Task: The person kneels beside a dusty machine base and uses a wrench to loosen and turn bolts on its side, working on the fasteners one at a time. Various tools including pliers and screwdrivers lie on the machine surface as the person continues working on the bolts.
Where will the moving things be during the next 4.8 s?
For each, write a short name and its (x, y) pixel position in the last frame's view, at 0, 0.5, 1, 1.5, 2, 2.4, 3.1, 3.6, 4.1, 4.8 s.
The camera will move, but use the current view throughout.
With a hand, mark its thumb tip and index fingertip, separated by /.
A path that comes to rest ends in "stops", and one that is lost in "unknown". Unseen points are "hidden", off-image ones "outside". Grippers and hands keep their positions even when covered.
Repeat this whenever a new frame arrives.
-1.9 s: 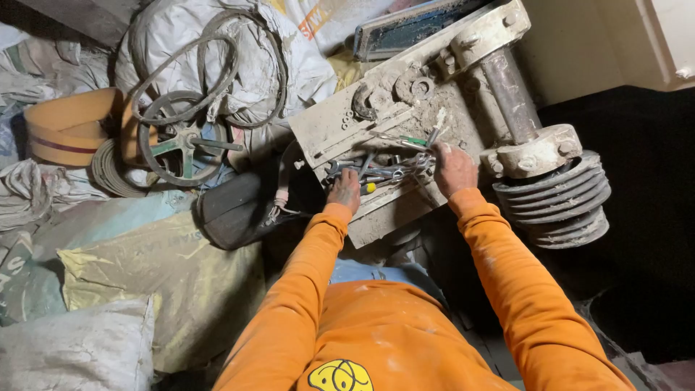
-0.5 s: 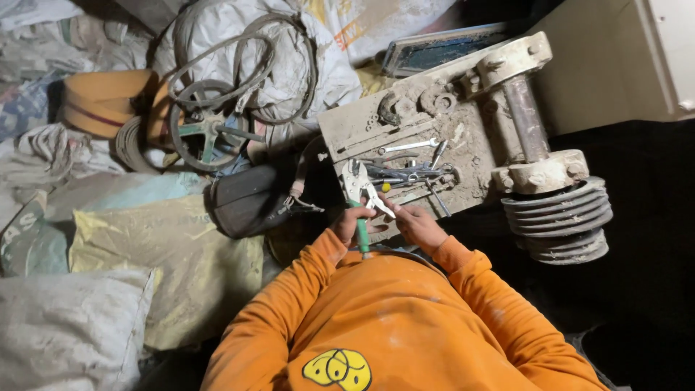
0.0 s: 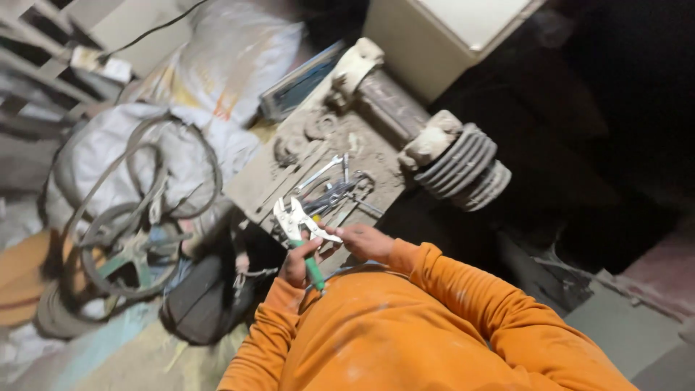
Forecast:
green-handled locking pliers: (301, 236) (326, 231) (298, 260) (292, 290) (294, 289) (294, 288) (287, 302) (270, 324) (315, 282) (384, 242)
yellow and gray screwdriver: (316, 219) (316, 219) (316, 219) (316, 219) (316, 219) (316, 219) (307, 230) (326, 219) (353, 212) (358, 213)
steel T-shaped socket wrench: (364, 205) (364, 205) (364, 205) (351, 204) (320, 198) (326, 190) (368, 173) stops
shiny combination spanner: (319, 173) (319, 173) (319, 173) (319, 173) (319, 173) (319, 173) (319, 173) (309, 205) (329, 193) (329, 193)
left hand: (319, 239)/(324, 224) (341, 235)/(345, 224) (315, 244)/(319, 239) (305, 274)/(310, 272) (305, 273)/(311, 269) (306, 273)/(311, 268) (288, 293)/(295, 288) (263, 314)/(270, 308) (310, 275)/(318, 276) (374, 238)/(371, 254)
right hand: (337, 229)/(339, 247) (359, 235)/(352, 252) (383, 234)/(389, 229) (356, 214)/(363, 222) (337, 214)/(338, 226) (321, 197)/(330, 201) (303, 254)/(294, 238) (343, 220)/(313, 215) (360, 233)/(338, 221) (387, 272)/(383, 238)

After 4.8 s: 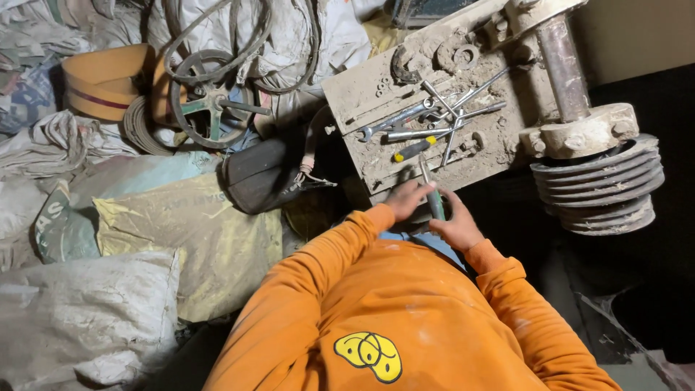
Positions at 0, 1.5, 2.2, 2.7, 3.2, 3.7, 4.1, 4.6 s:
green-handled locking pliers: (431, 192) (460, 138) stops
long steel ring wrench: hidden (379, 152) (320, 151) (322, 158) (313, 156) (309, 158) (306, 152) (286, 98)
left hand: (432, 184)/(419, 199) (371, 177)/(365, 173) (335, 205)/(337, 194) (316, 145)/(316, 134) (311, 139)/(318, 127) (307, 135)/(314, 129) (307, 140)/(313, 129) (301, 119)/(304, 129)
right hand: (430, 223)/(442, 188) (430, 200)/(435, 191) (319, 172)/(326, 173) (317, 174)/(321, 176) (306, 172)/(311, 176) (300, 182)/(305, 178) (283, 159)/(288, 149) (280, 99)/(284, 85)

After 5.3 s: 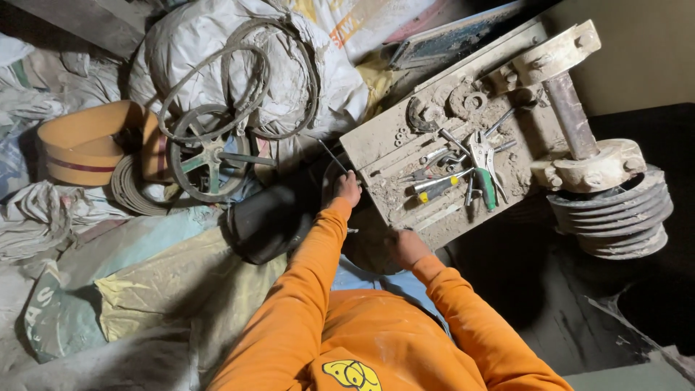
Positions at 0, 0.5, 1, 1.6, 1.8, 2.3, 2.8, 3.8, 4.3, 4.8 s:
long steel ring wrench: (338, 162) (339, 163) (335, 176) (379, 187) (389, 210) (374, 214) (374, 218) (350, 172) (379, 217) (388, 220)
left hand: (358, 181)/(351, 170) (352, 172)/(352, 174) (349, 179)/(354, 185) (369, 222)/(363, 224) (370, 223)/(364, 219) (360, 201)/(356, 183) (359, 190)/(361, 186) (352, 189)/(367, 204) (353, 178)/(357, 177) (358, 184)/(370, 196)
right hand: (386, 240)/(386, 234) (393, 256)/(395, 250) (402, 257)/(404, 251) (408, 211)/(409, 186) (416, 214)/(405, 192) (387, 243)/(393, 240) (388, 247)/(389, 232) (341, 159)/(351, 160) (392, 250)/(392, 227) (399, 249)/(404, 248)

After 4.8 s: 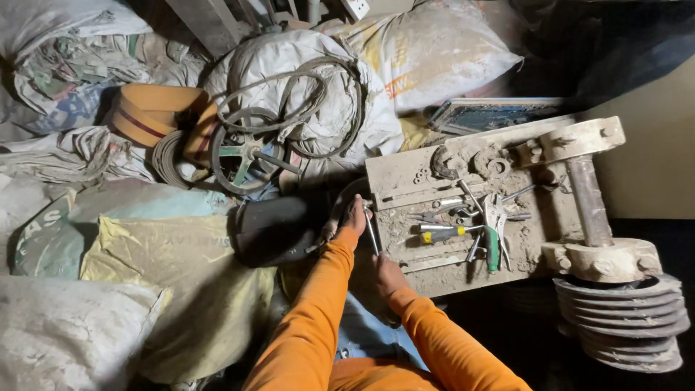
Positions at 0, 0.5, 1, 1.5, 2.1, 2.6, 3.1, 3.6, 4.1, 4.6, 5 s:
long steel ring wrench: (372, 232) (356, 235) (357, 226) (358, 210) (352, 165) (328, 175) (328, 160) (354, 220) (361, 221) (360, 222) (357, 205)
left hand: (357, 193)/(365, 210) (357, 195)/(352, 197) (353, 187)/(350, 189) (356, 187)/(360, 198) (355, 184)/(364, 193) (342, 173)/(351, 186) (341, 171)/(348, 185) (349, 187)/(352, 186) (361, 194)/(355, 185) (359, 190)/(362, 187) (357, 188)/(359, 198)
right hand: (373, 258)/(378, 261) (348, 253)/(357, 252) (349, 246)/(357, 248) (356, 221)/(360, 219) (337, 136)/(343, 136) (324, 162)/(321, 144) (324, 151)/(328, 151) (349, 251)/(357, 239) (357, 243)/(363, 249) (353, 248)/(362, 244) (356, 220)/(358, 205)

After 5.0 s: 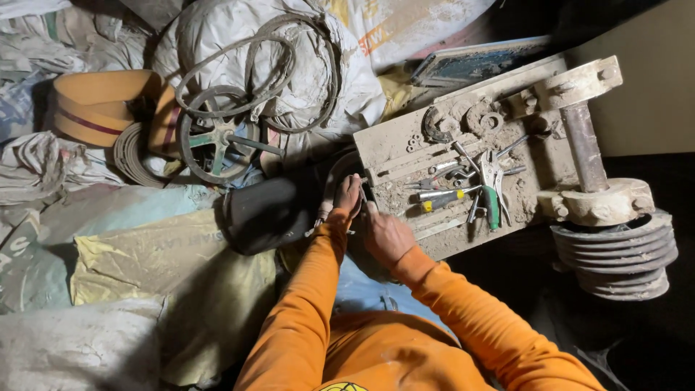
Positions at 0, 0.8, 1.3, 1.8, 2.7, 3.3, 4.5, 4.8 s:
long steel ring wrench: (364, 197) (345, 146) (330, 188) (364, 214) (371, 217) (373, 215) (328, 186) (354, 227)
left hand: (356, 174)/(360, 183) (349, 176)/(357, 184) (339, 184)/(346, 185) (351, 190)/(356, 186) (362, 195)/(356, 186) (360, 182)/(365, 183) (355, 191)/(366, 190) (333, 196)/(338, 200)
right hand: (372, 222)/(371, 204) (329, 133)/(330, 120) (326, 176)/(321, 169) (375, 250)/(381, 248) (377, 246)/(378, 246) (382, 246)/(385, 245) (319, 170)/(324, 172) (374, 257)/(375, 245)

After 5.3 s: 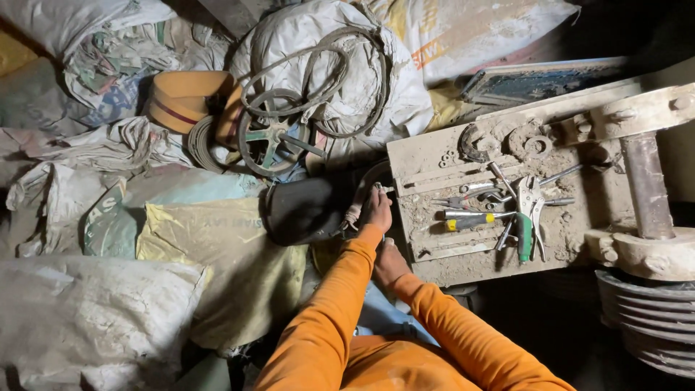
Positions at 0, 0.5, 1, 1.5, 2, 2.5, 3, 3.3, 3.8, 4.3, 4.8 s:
long steel ring wrench: (381, 220) (383, 223) (385, 208) (377, 177) (375, 193) (375, 203) (371, 191) (372, 179) (362, 193) (365, 185) (383, 216)
left hand: (378, 189)/(380, 187) (385, 195)/(382, 186) (385, 192)/(376, 176) (377, 187)/(378, 177) (374, 181)/(384, 176) (377, 168)/(383, 177) (380, 190)/(382, 191) (393, 213)/(389, 198) (393, 214)/(388, 199) (392, 207)/(390, 191) (368, 202)/(371, 189)
right hand: (369, 253)/(384, 245) (375, 253)/(382, 245) (382, 246)/(385, 241) (371, 176)/(374, 172) (357, 211)/(363, 200) (358, 229)/(367, 214) (365, 197)/(369, 188) (366, 173)/(366, 161) (359, 179)/(364, 175) (350, 186)/(355, 173) (380, 240)/(389, 238)

